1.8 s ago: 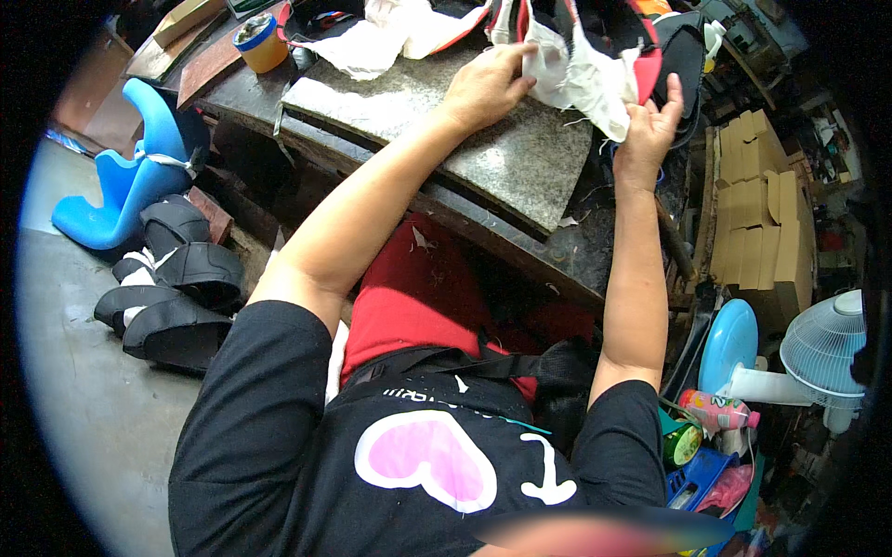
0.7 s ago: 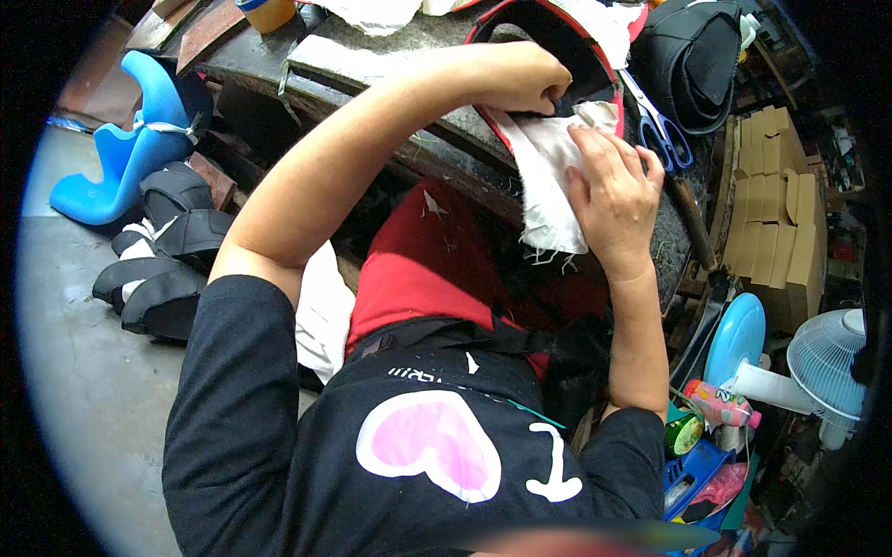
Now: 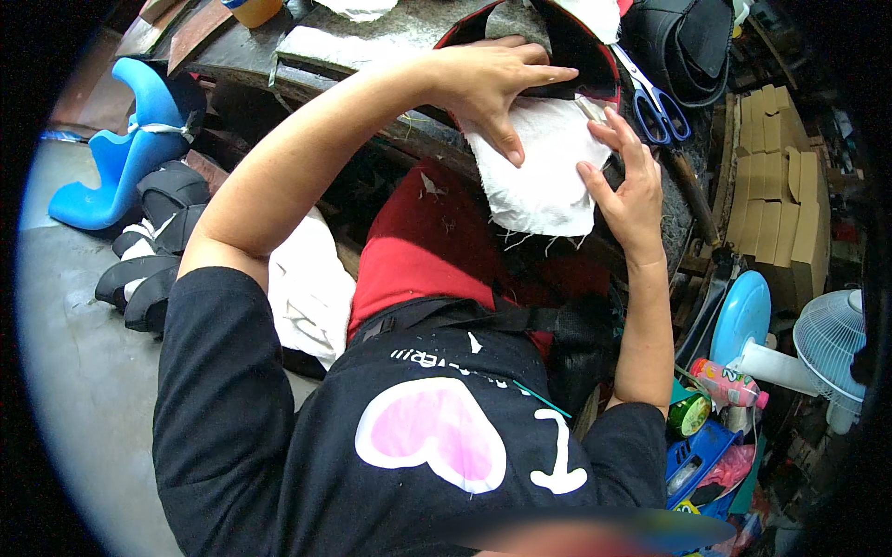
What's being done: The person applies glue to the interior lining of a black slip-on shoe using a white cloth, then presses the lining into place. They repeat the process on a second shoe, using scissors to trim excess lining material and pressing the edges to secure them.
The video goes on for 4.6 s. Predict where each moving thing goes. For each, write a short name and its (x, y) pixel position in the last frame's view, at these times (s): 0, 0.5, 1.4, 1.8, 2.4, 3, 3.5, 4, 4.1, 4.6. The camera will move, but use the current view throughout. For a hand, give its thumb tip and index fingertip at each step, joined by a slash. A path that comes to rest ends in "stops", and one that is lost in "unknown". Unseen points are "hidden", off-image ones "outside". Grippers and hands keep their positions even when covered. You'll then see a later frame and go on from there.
black shoe upper with red and white lining: (541, 118) (521, 119) (515, 138) (515, 138) (532, 132) (528, 124) (526, 125) (528, 125) (526, 116) (520, 123)
left hand: (509, 154)/(579, 71) (526, 107)/(532, 90) (561, 133)/(574, 63) (561, 130)/(575, 61) (560, 96)/(571, 75) (556, 85)/(550, 76) (572, 91)/(556, 75) (568, 103)/(555, 78) (561, 95)/(555, 79) (550, 85)/(551, 85)
right hand: (581, 166)/(608, 109) (559, 182)/(584, 122) (645, 90)/(662, 63) (592, 104)/(608, 70) (589, 104)/(610, 84) (587, 103)/(609, 87) (590, 103)/(612, 82) (599, 113)/(609, 86) (591, 117)/(597, 89) (580, 117)/(586, 91)

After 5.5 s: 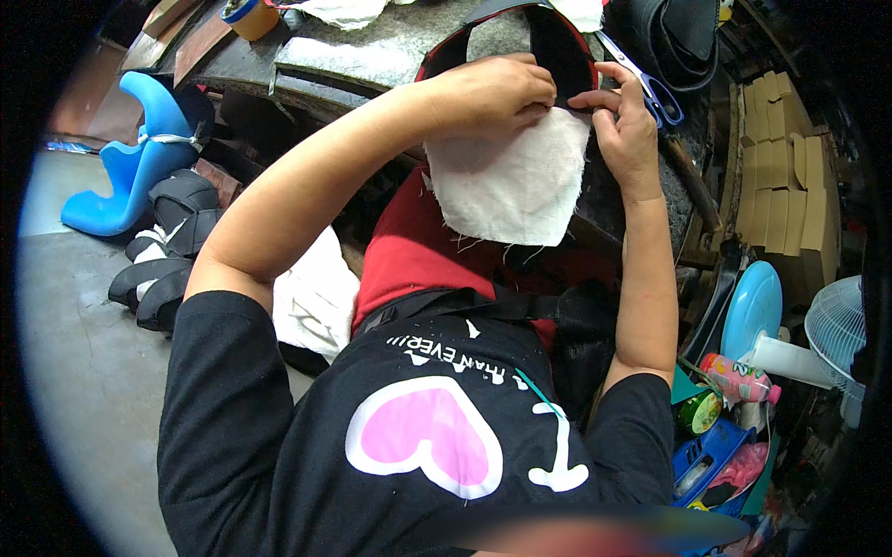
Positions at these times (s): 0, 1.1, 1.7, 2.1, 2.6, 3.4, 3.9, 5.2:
black shoe upper with red and white lining: (509, 142) (513, 161) (513, 169) (511, 111) (496, 108) (488, 106) (515, 100) (530, 90)
blue-handled scissors: (647, 86) (645, 82) (616, 71) (600, 76) stops
wooden-handled hammer: (689, 175) hidden hidden (676, 145) (631, 77) (609, 114) (675, 182) (672, 207)
left hand: (541, 115)/(544, 104) (567, 155)/(578, 101) (563, 159)/(558, 117) (492, 58)/outside (440, 45)/(443, 4) (443, 23)/outside (456, 86)/(437, 37) (501, 85)/(514, 64)
right hand: (600, 108)/(599, 65) (666, 115)/(675, 95) (622, 80)/(631, 55) (675, 165)/(691, 146) (623, 128)/(634, 93) (620, 136)/(631, 106) (668, 181)/(684, 154) (542, 108)/(540, 63)

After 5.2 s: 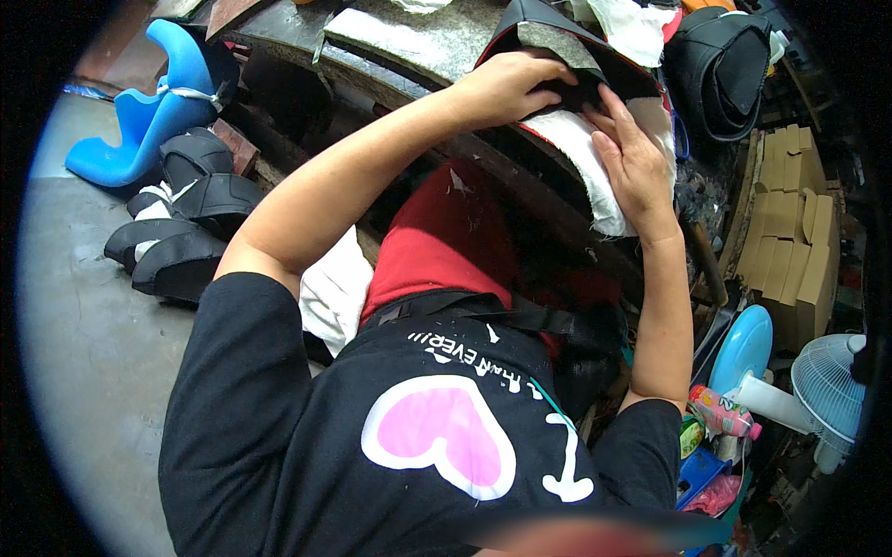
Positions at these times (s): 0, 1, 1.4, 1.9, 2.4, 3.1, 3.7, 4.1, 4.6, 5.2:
black shoe upper with red and white lining: (583, 111) (594, 107) (594, 109) (599, 100) (594, 84) (596, 96) (587, 109) (585, 112) (580, 119) (577, 105)
left hand: (556, 101)/(572, 83) (555, 107)/(553, 91) (543, 104)/(545, 96) (545, 94)/(547, 87) (545, 98)/(549, 88) (544, 93)/(549, 89) (544, 94)/(551, 93) (550, 98)/(550, 93) (526, 146)/(551, 126) (500, 149)/(530, 139)
right hand: (594, 133)/(600, 89) (575, 151)/(581, 146) (581, 144)/(586, 139) (543, 153)/(565, 117) (589, 105)/(581, 110) (575, 140)/(563, 118) (530, 158)/(516, 140) (506, 159)/(502, 149) (606, 135)/(608, 97) (587, 143)/(566, 111)

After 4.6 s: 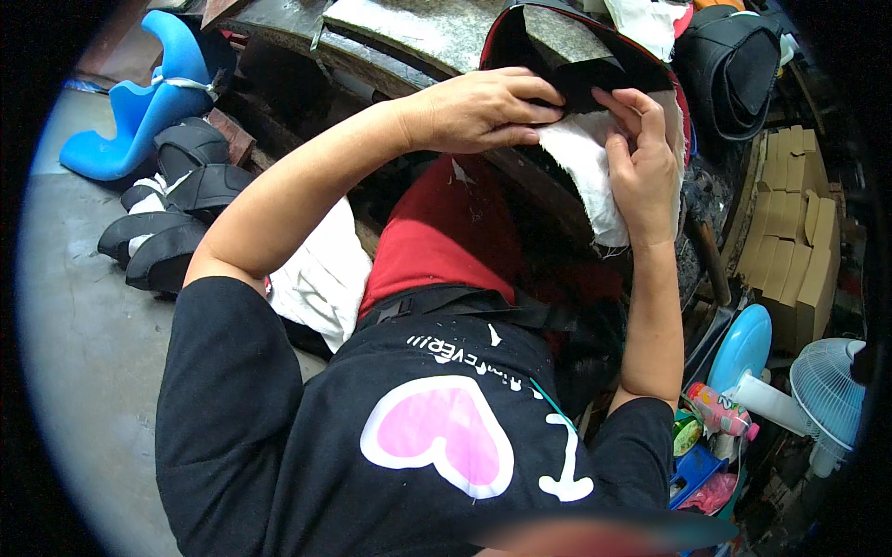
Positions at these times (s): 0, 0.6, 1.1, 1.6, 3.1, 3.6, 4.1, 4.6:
black shoe upper with red and white lining: (588, 111) (586, 98) (608, 108) (605, 111) (605, 107) (618, 105) (647, 120) (602, 154)
wooden-handled hammer: (705, 251) (705, 251) (705, 251) (754, 232) (622, 178) (644, 192) (684, 229) (720, 270)
left hand: (533, 138)/(559, 118) (505, 140)/(537, 131) (515, 109)/(542, 99) (526, 139)/(548, 134) (532, 128)/(533, 116) (547, 134)/(569, 116) (592, 138)/(624, 134) (530, 90)/(550, 72)
right hand: (615, 129)/(619, 90) (595, 137)/(576, 104) (655, 174)/(650, 131) (748, 250)/(746, 235) (624, 192)/(632, 161) (657, 219)/(664, 188) (708, 246)/(724, 234) (678, 193)/(672, 161)

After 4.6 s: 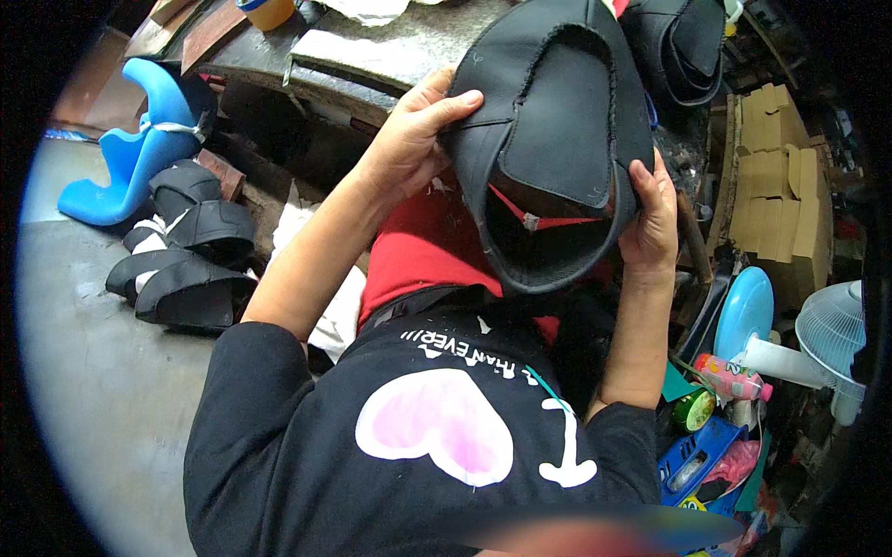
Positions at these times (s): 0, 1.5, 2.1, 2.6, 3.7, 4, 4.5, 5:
black shoe upper with red and white lining: (555, 139) (546, 164) (536, 182) (540, 171) (488, 185) (469, 190) (446, 190) (426, 168)
blue-handled scissors: (651, 111) (651, 111) (651, 111) (651, 111) (651, 111) (651, 111) (631, 90) (588, 235)
left hand: (475, 93)/(494, 73) (505, 141)/(518, 113) (499, 132)/(516, 135) (503, 136)/(518, 94) (478, 142)/(501, 91) (463, 138)/(493, 76) (427, 135)/(446, 75) (391, 113)/(399, 36)
right hand: (636, 162)/(628, 135) (609, 160)/(605, 105) (599, 157)/(622, 107) (602, 167)/(624, 104) (567, 109)/(608, 46) (616, 88)/(623, 63) (634, 107)/(645, 111) (568, 274)/(572, 245)

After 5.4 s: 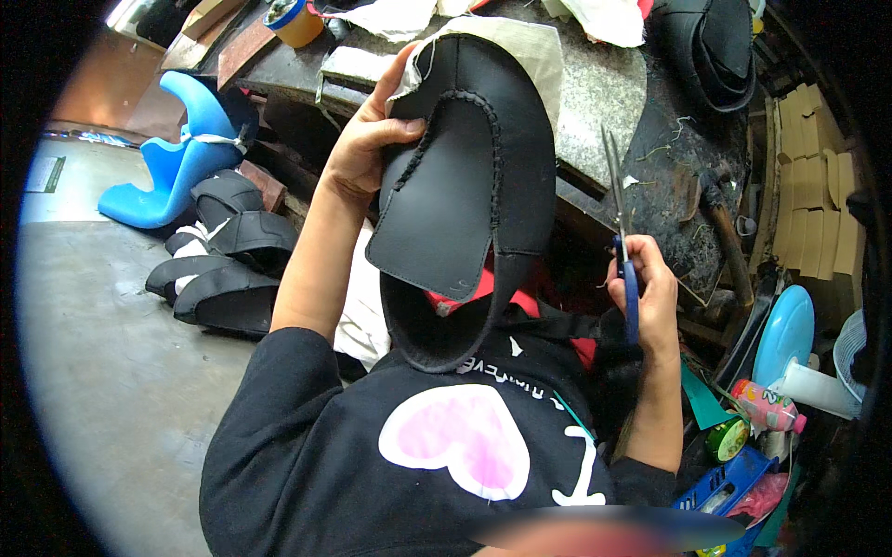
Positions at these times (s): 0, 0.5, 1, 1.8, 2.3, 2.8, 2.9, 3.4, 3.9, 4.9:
black shoe upper with red and white lining: (467, 188) (492, 202) (487, 204) (473, 227) (458, 242) (456, 245) (457, 244) (459, 243) (449, 233) (453, 214)
blue-handled scissors: (623, 244) (609, 245) (616, 244) (617, 257) (619, 270) (615, 268) (616, 266) (614, 269) (617, 275) (612, 263)
left hand: (420, 133)/(420, 45) (453, 147)/(464, 58) (460, 155)/(492, 76) (468, 182)/(507, 135) (471, 207)/(521, 164) (476, 220)/(535, 184) (478, 221)/(538, 185) (486, 225)/(527, 205) (474, 225)/(531, 197) (470, 211)/(492, 203)
right hand: (594, 281)/(615, 253) (585, 286)/(605, 266) (600, 287)/(614, 260) (613, 306)/(623, 282) (618, 321)/(638, 289) (619, 321)/(638, 278) (619, 320)/(639, 280) (620, 325)/(637, 284) (622, 325)/(642, 294) (622, 315)/(648, 274)

